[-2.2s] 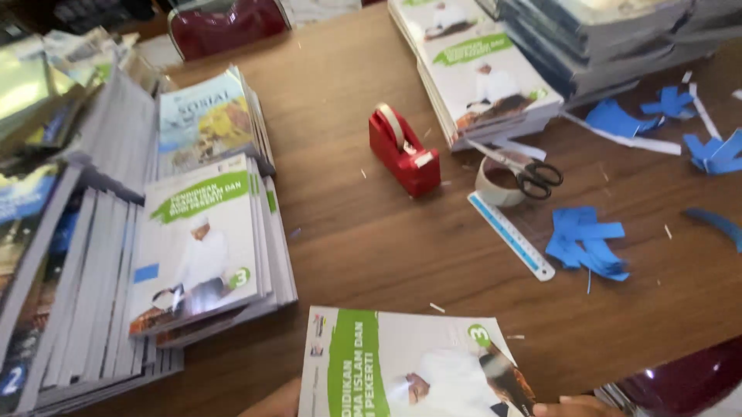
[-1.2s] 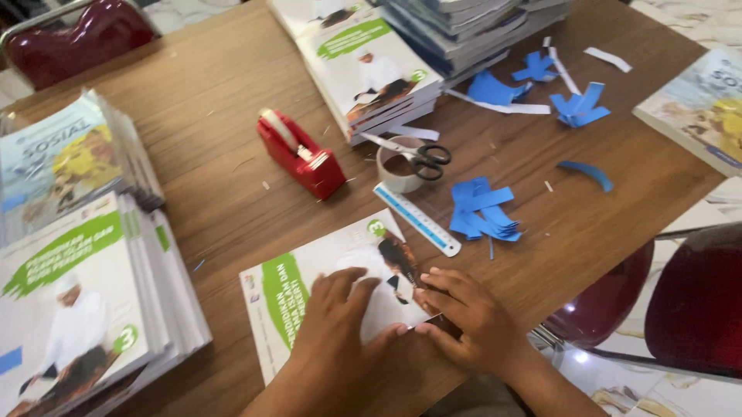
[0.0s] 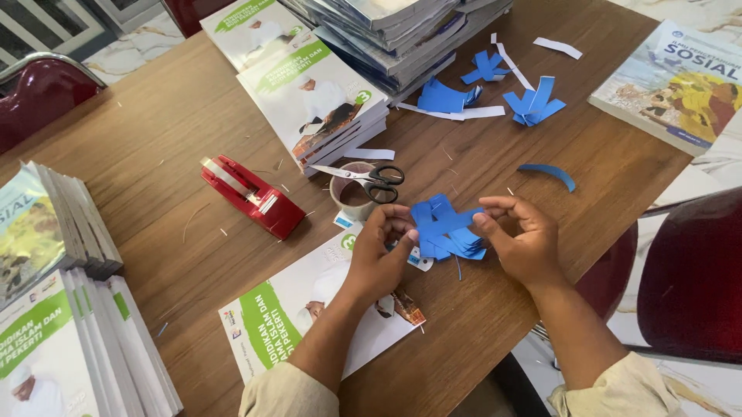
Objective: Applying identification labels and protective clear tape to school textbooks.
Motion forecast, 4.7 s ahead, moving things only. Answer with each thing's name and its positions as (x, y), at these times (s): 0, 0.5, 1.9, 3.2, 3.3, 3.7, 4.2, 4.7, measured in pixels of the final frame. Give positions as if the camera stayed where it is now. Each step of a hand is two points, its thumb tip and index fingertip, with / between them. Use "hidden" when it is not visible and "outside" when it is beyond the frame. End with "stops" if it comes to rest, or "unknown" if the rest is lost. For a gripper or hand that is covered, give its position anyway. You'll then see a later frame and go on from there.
blue paper label strip: (452, 221) (394, 296) (317, 374) (311, 389) (319, 382) (303, 375) (303, 369) (303, 368)
blue and white ruler: (383, 241) (383, 241) (366, 257) (366, 267) (360, 270) (360, 326) (351, 337) (350, 336)
left hand: (412, 232)/(407, 212) (342, 280)/(338, 269) (323, 302)/(311, 296) (293, 365)/(305, 356) (313, 385)/(321, 368) (305, 387)/(290, 361) (311, 391)/(291, 357) (311, 394)/(288, 354)
right hand: (479, 212)/(486, 199) (420, 265)/(413, 258) (377, 300)/(364, 282) (383, 302)/(381, 270) (381, 303)/(379, 272) (370, 343)/(362, 317) (365, 344)/(350, 322) (363, 337)/(352, 323)

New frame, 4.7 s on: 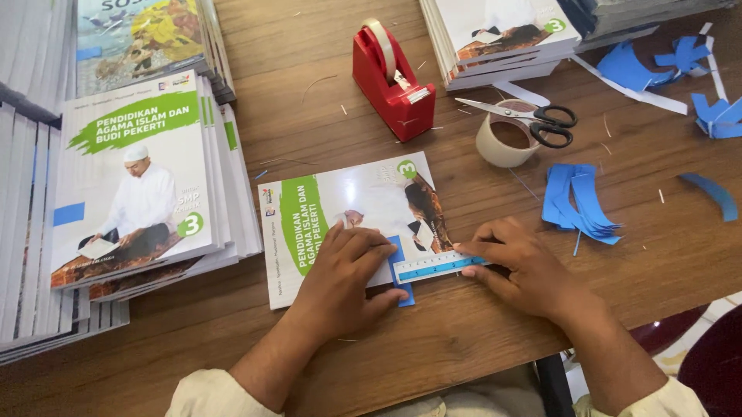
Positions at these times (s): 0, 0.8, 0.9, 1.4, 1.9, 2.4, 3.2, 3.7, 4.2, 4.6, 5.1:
blue paper label strip: (401, 271) (398, 289) (399, 290) (398, 291) (399, 290) (400, 291) stops
blue and white ruler: (450, 263) (450, 267) (450, 268) (450, 269) (450, 269) (466, 243) (440, 225) stops
left hand: (403, 296)/(395, 252) (406, 318)/(392, 261) (406, 318)/(392, 261) (410, 321)/(391, 261) (409, 322)/(392, 262) (410, 325)/(392, 261) (407, 331)/(395, 264) (410, 333)/(397, 267) (411, 332)/(397, 267) (411, 335)/(396, 269) (406, 331)/(392, 265)
right hand: (466, 269)/(457, 252) (466, 272)/(453, 250) (466, 273)/(452, 251) (465, 275)/(451, 252) (465, 275)/(452, 252) (475, 255)/(465, 230) (418, 86)/(415, 94) (412, 80)/(415, 88) (422, 109)/(432, 84) (424, 125)/(435, 103) (420, 211)/(418, 209)

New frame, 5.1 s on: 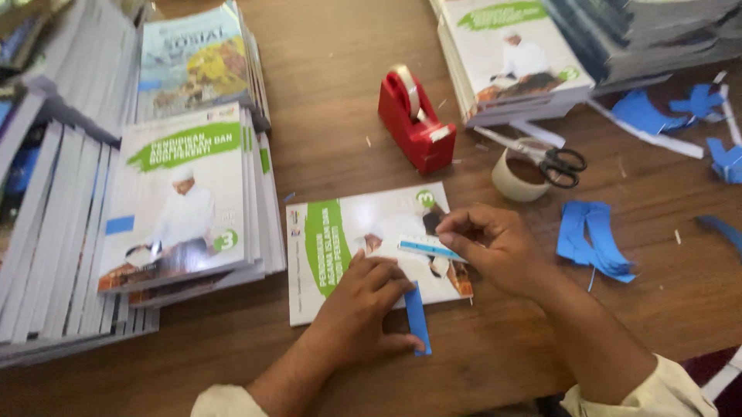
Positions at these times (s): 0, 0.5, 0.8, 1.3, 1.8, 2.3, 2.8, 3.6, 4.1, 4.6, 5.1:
blue paper label strip: (416, 317) (415, 313) (414, 312) (414, 312) (414, 313) (415, 314) (433, 325) stops
black-handled scissors: (541, 160) (541, 160) (541, 160) (541, 160) (541, 160) (541, 160) (538, 150) (525, 166) (518, 201) stops
wide roll of clear tape: (523, 171) (523, 171) (523, 171) (523, 171) (523, 171) (523, 171) (523, 171) (491, 201) (467, 335) (497, 392) outside
left hand: (424, 351)/(412, 286) (423, 346)/(411, 283) (423, 345)/(410, 283) (418, 338)/(410, 283) (417, 339)/(409, 283) (425, 347)/(409, 283) (487, 241)/(495, 211) (458, 190)/(472, 189) (428, 297)/(440, 300) (460, 412)/(460, 360) outside/(450, 416)
right hand: (442, 236)/(440, 233) (435, 292)/(423, 294) (428, 291)/(409, 264) (427, 288)/(408, 257) (421, 289)/(411, 258) (441, 256)/(439, 236) (568, 187)/(567, 158) (535, 198)/(535, 192) (542, 266)/(503, 245) outside/(497, 416) outside

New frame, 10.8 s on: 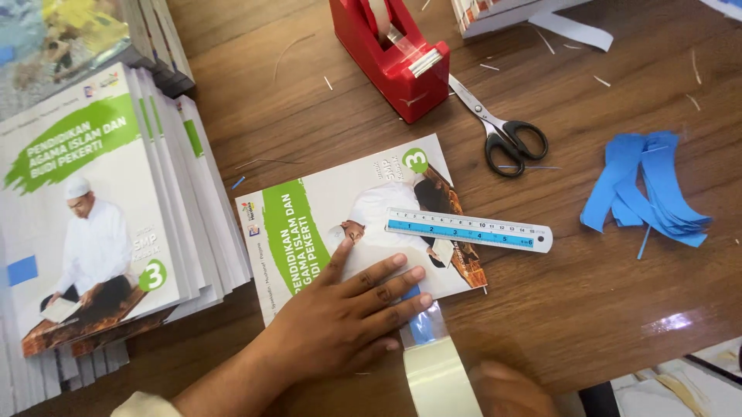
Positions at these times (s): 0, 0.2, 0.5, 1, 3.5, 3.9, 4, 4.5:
green and white textbook: (359, 237) (359, 237) (359, 244) (377, 350) (383, 286) (415, 327) (407, 335) (439, 334)
blue paper label strip: (419, 319) (411, 310) (411, 310) (435, 376) (387, 241) (398, 274) (393, 267) (353, 330)
wide roll of clear tape: (442, 382) (443, 390) (444, 400) (467, 379) (466, 356) (452, 331) (447, 316) (386, 278)
left hand: (401, 342)/(427, 300) (381, 333)/(389, 296) (375, 324)/(364, 287) (360, 402)/(351, 388) (373, 289)/(403, 261) (392, 341)/(393, 249) (399, 339)/(379, 243) (402, 404)/(344, 347)
right hand: (481, 383)/(457, 394) outside outside/(449, 415) outside/(479, 386) (256, 319)/(254, 301) (479, 373)/(497, 295) (442, 384)/(494, 256) (416, 281)/(437, 211)

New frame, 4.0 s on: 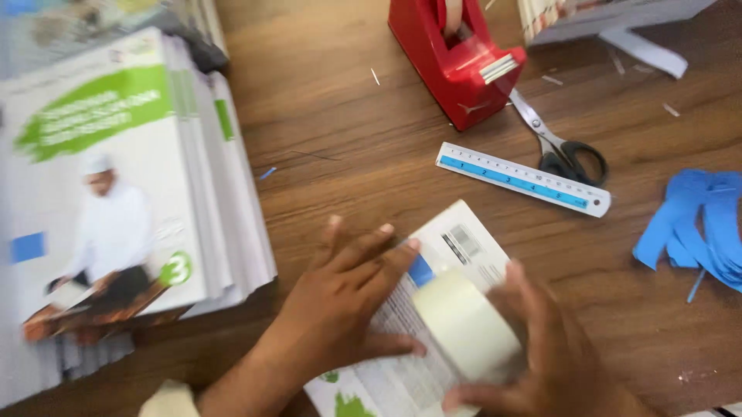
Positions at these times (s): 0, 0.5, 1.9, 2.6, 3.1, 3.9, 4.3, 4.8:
green and white textbook: (423, 342) (456, 344) (466, 302) stops
blue paper label strip: (419, 270) (370, 333) (421, 373) stops
black-handled scissors: (552, 141) (552, 141) (544, 140) (585, 268) (520, 353) (486, 343) (487, 339) (487, 335)
wide roll of clear tape: (466, 326) (408, 280) (424, 337) (422, 313) (424, 300) stops
left hand: (420, 345)/(409, 244) (417, 413)/(362, 348) (411, 387)/(394, 308) (407, 353)/(407, 255) (406, 327)/(409, 247) stops
right hand: (455, 394)/(521, 269) (440, 286)/(468, 216) (578, 164)/(578, 163) (590, 288)/(593, 264) (548, 407)/(582, 366) (523, 397)/(536, 343) (525, 382)/(535, 340) (525, 364)/(547, 344)

